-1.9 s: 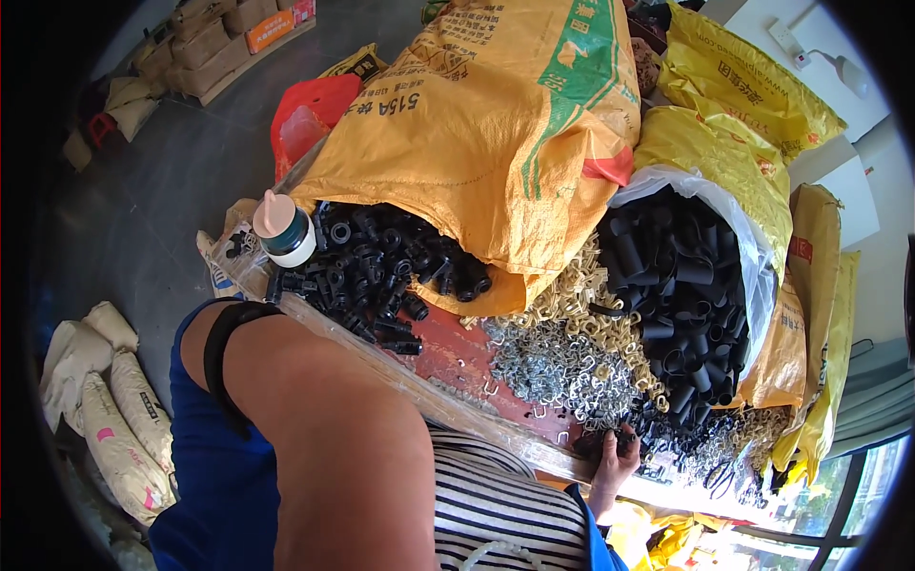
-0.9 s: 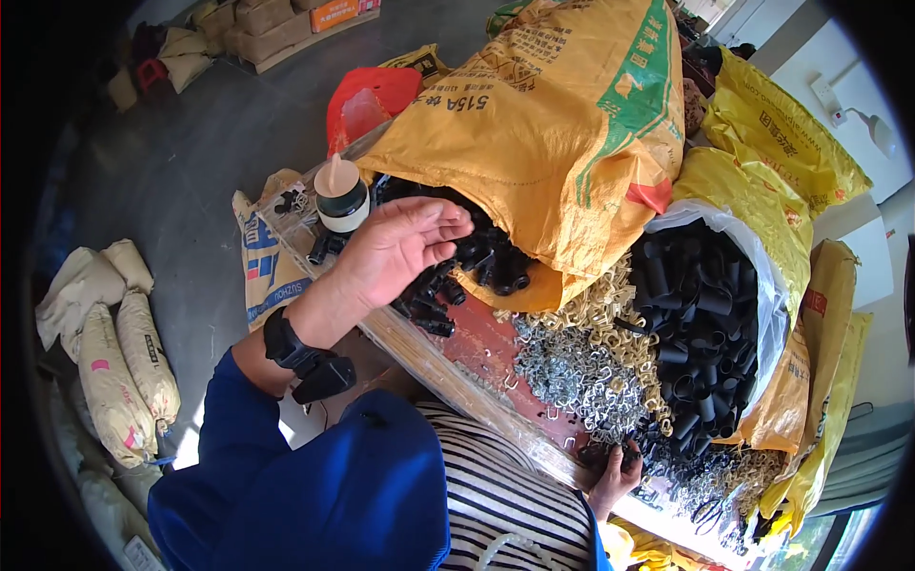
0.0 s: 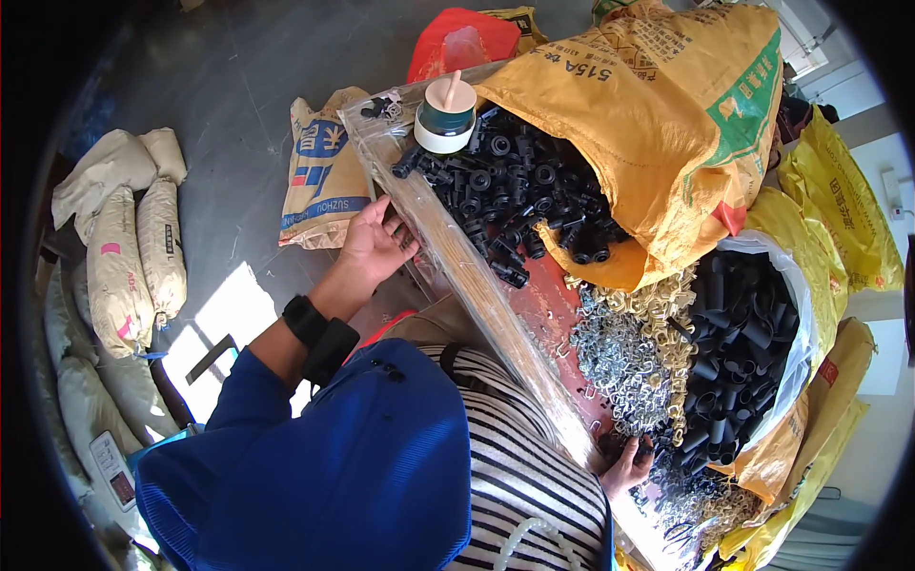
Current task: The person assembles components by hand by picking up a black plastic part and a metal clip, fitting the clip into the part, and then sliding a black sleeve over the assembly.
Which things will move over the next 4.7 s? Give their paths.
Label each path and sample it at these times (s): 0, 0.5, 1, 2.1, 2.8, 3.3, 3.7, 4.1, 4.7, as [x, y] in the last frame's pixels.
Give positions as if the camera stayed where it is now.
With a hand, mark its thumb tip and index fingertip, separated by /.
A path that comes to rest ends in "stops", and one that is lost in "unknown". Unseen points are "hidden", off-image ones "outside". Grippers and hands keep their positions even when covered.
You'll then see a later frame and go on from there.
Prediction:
black plastic part: [642, 450] [644, 451] [632, 449] [622, 417] [608, 401] [592, 330] [584, 327] [630, 376] [600, 378]
black sleeve with strap: hidden hidden hidden hidden hidden [708, 369] [712, 370] [651, 404] [617, 397]
left hand: [382, 198]/[398, 194] [359, 208]/[402, 204] [464, 276]/[479, 280] [579, 363]/[585, 353] [597, 404]/[614, 390] [590, 320]/[599, 321] [582, 314]/[591, 311] [629, 365]/[636, 350] [607, 373]/[615, 355]
right hand: [637, 440]/[643, 435] [639, 441]/[647, 437] [625, 438]/[634, 435] [609, 409]/[637, 398] [587, 408]/[618, 379] [687, 382]/[703, 372] [701, 374]/[720, 360] [664, 399]/[656, 380] [619, 387]/[622, 370]

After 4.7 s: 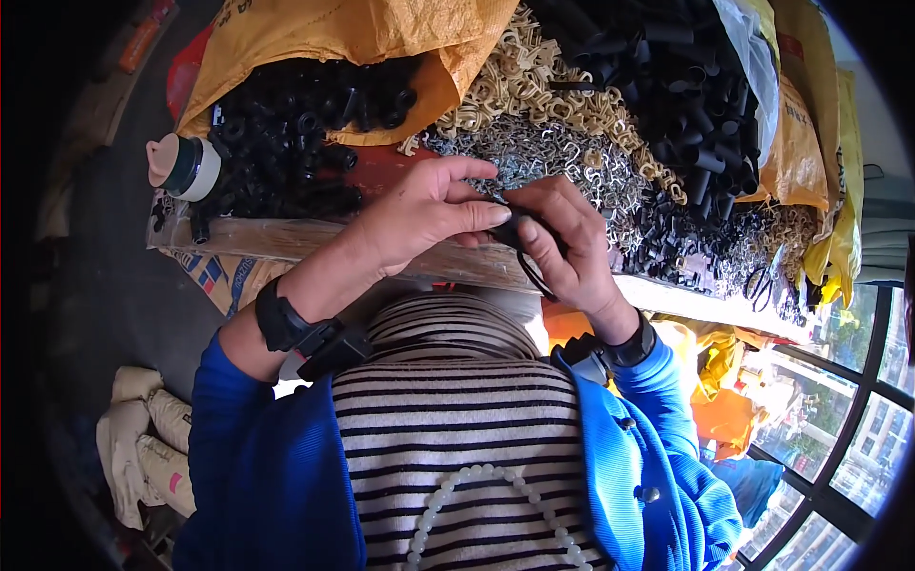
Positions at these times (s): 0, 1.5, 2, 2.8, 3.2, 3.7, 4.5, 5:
black sleeve with strap: [529, 233] [642, 372] hidden hidden hidden hidden hidden hidden
black plastic part: hidden hidden [356, 205] [498, 195] [510, 194] [507, 210] [492, 216] [485, 216]
left hand: [499, 214]/[504, 181] [364, 182]/[362, 147] [349, 201]/[355, 183] [493, 203]/[500, 195] [502, 199]/[518, 193] [501, 222]/[517, 220] [478, 214]/[496, 221] [469, 209]/[489, 214]
right hand: [525, 218]/[522, 193] [655, 350]/[663, 341] [537, 242]/[538, 232] [501, 233]/[508, 224] [513, 219]/[517, 211] [510, 232]/[512, 226] [502, 256]/[503, 226] [590, 202]/[593, 191]

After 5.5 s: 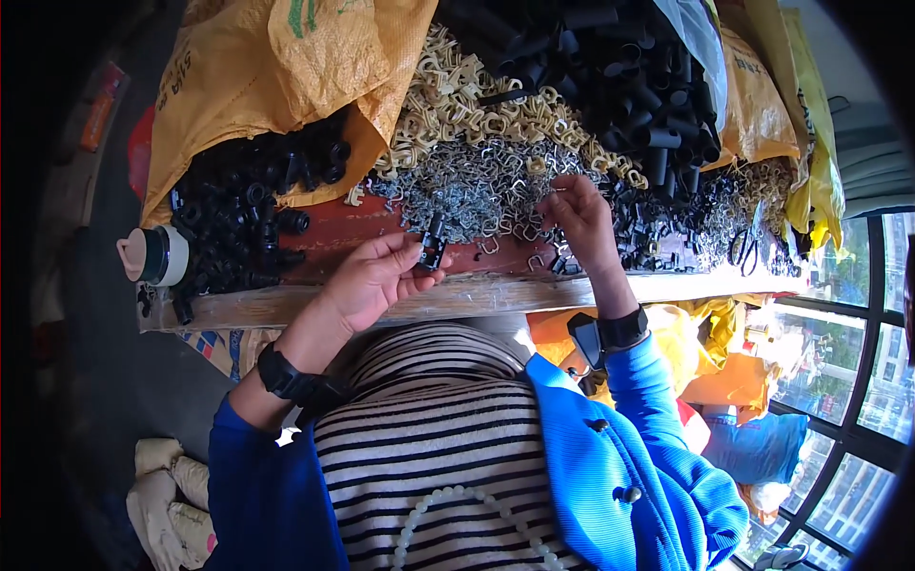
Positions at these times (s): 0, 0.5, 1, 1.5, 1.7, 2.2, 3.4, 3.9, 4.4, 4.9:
black plastic part: [443, 243] [449, 234] [446, 233] [445, 236] [441, 232] [451, 241] [449, 245] [462, 228] [463, 235] [471, 228]
U-shaped metal clip: [548, 197] [494, 235] [466, 248] [466, 253] hidden hidden hidden hidden hidden hidden
beige plastic clip: hidden hidden hidden hidden hidden hidden [547, 166] [481, 241] [479, 228] hidden
right hand: [553, 195]/[548, 187] [507, 219]/[497, 223] [476, 244]/[472, 242] [470, 248]/[475, 245] [480, 246]/[486, 246] [468, 251]/[473, 248] [542, 176]/[560, 183] [491, 239]/[484, 247] [485, 223]/[476, 218] [482, 212]/[476, 213]

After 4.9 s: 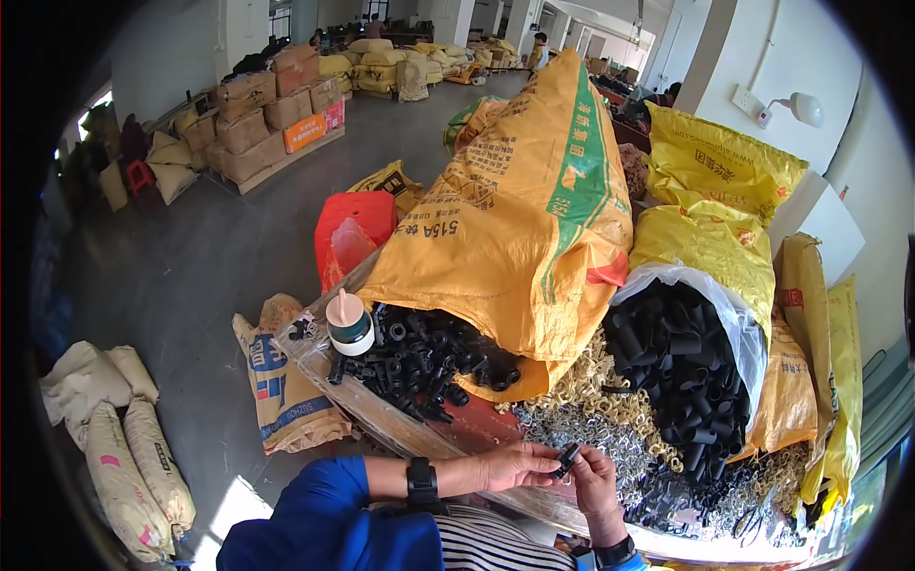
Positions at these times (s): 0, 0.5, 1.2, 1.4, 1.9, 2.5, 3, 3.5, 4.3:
black plastic part: [566, 460] [566, 466] [558, 469] [559, 467] [557, 465] [551, 456] [551, 457] [553, 450] [539, 453]
left hand: [554, 459]/[566, 458] [555, 461]/[563, 462] [552, 466]/[558, 469] [552, 464]/[557, 468] [552, 464]/[558, 468] [548, 456]/[553, 461] [545, 457]/[552, 458] [543, 443]/[551, 449] [533, 449]/[540, 454]
right hand: [576, 453]/[571, 453] [582, 467]/[583, 463] [565, 471]/[570, 473] [565, 469]/[573, 471] [587, 484]/[601, 476] [658, 484]/[660, 488] [629, 458]/[629, 458] [567, 454]/[571, 447] [544, 471]/[552, 451]

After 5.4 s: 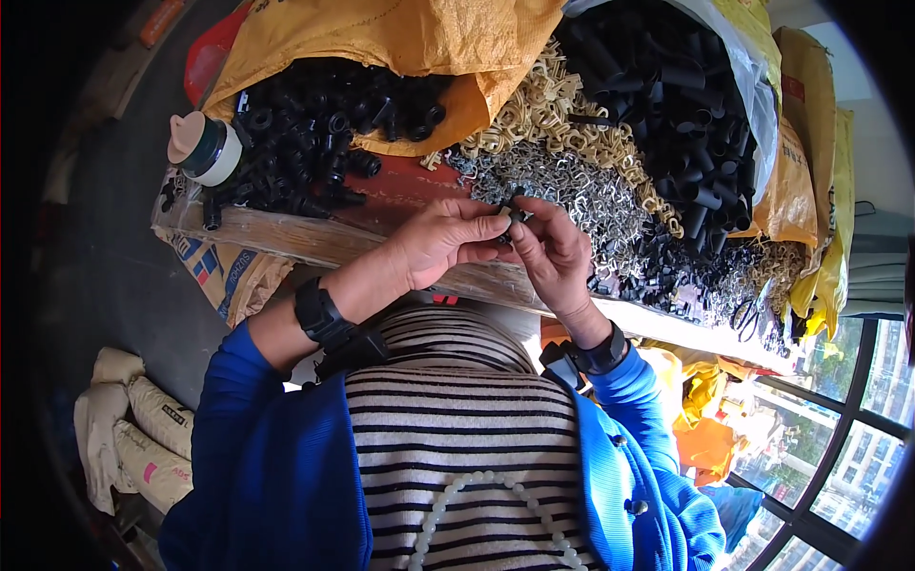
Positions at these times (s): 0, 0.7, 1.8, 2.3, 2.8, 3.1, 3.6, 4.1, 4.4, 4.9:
black plastic part: [510, 217] [429, 184] [437, 209] [447, 208] [473, 213] [495, 209] [505, 213] [493, 232] [497, 224] hidden
beige plastic clip: [505, 213] [422, 188] [434, 214] [444, 213] [469, 218] [490, 216] [490, 221] hidden hidden hidden
black sleeve with strap: [695, 221] [695, 221] [695, 221] [698, 225] [709, 229] [619, 209] [553, 220] [523, 241] [525, 240] [538, 266]
left hand: [498, 218]/[512, 219] [410, 178]/[430, 188] [425, 202]/[440, 202] [439, 203]/[453, 200] [463, 206]/[478, 204] [481, 200]/[498, 199] [489, 208]/[503, 202] [495, 231]/[503, 222] [506, 229]/[513, 219] [515, 239]/[521, 207]
right hand: [511, 230]/[517, 205] [462, 291]/[470, 245] [661, 228]/[668, 221] [686, 224]/[704, 223] [732, 233]/[709, 208] [658, 201]/[608, 185] [526, 241]/[553, 198] [507, 265]/[522, 215] [503, 259]/[523, 213] [526, 318]/[494, 216]

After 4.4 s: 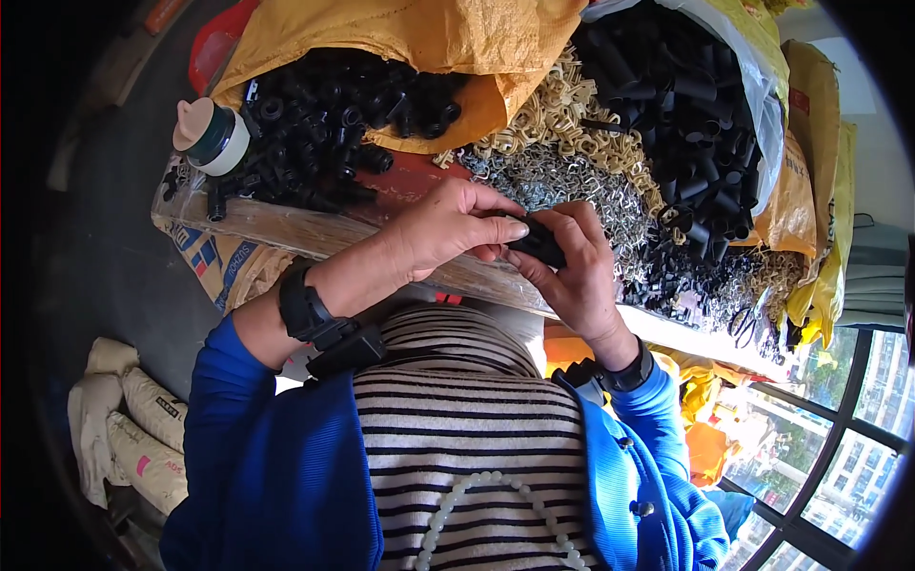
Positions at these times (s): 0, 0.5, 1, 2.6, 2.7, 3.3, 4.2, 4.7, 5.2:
black sleeve with strap: [540, 243] [554, 269] [650, 307] hidden hidden hidden hidden hidden hidden
black plastic part: hidden hidden hidden [388, 175] [401, 178] [509, 208] [511, 212] [522, 224] [532, 226]
left hand: [522, 231]/[527, 221] [531, 241]/[535, 210] [390, 163]/[389, 136] [391, 183]/[403, 167] [412, 186]/[421, 176] [529, 224]/[521, 215] [530, 227]/[527, 231] [526, 232]/[536, 229] [514, 224]/[531, 225]
right hand: [517, 260]/[539, 216] [541, 320]/[512, 218] [648, 297]/[652, 289] [557, 248]/[559, 239] [557, 242]/[559, 234] [538, 211]/[536, 201] [538, 239]/[542, 235] [544, 247]/[553, 245] [549, 243]/[555, 232]

